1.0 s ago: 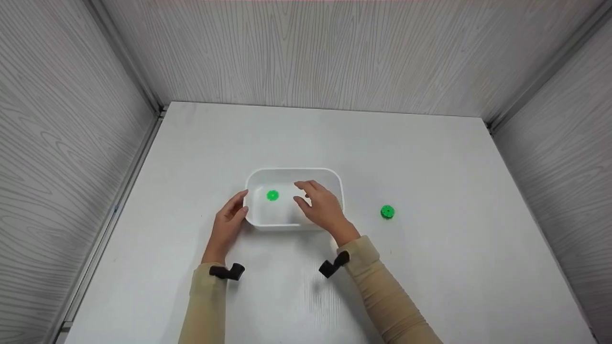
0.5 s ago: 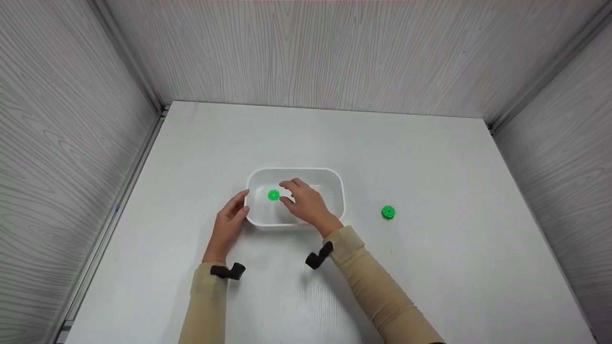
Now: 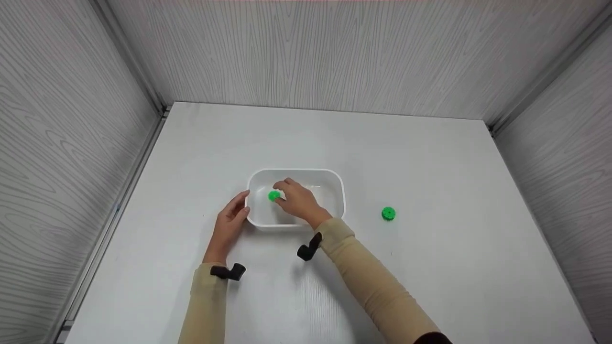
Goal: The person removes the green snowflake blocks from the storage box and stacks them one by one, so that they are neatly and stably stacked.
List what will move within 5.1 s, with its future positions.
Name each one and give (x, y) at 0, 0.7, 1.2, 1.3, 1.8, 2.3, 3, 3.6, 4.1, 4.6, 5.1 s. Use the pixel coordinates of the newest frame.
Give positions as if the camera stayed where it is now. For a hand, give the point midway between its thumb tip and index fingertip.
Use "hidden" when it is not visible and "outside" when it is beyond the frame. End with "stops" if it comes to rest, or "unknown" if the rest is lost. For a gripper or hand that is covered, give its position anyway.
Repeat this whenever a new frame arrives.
green snowflake block: (274, 196) (274, 196) (274, 196) (274, 196) (273, 197) (277, 197) (278, 197) (288, 195) (297, 192) (308, 187) (320, 187)
right hand: (270, 190) (269, 192) (270, 193) (270, 193) (271, 194) (275, 192) (275, 194) (284, 193) (293, 188) (304, 184) (316, 184)

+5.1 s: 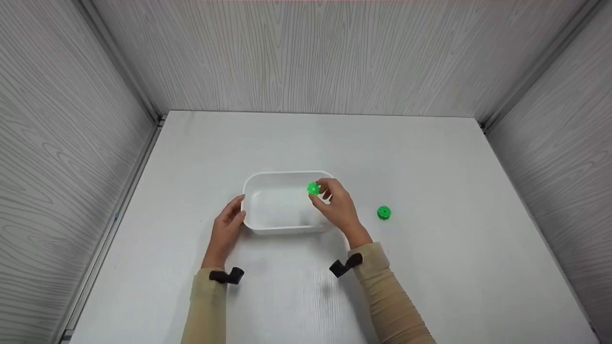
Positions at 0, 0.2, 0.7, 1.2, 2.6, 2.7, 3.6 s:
green snowflake block: (314, 188) (320, 187) (334, 191) (355, 198) (384, 211) stops
right hand: (310, 186) (317, 184) (331, 188) (350, 194) (380, 207) stops

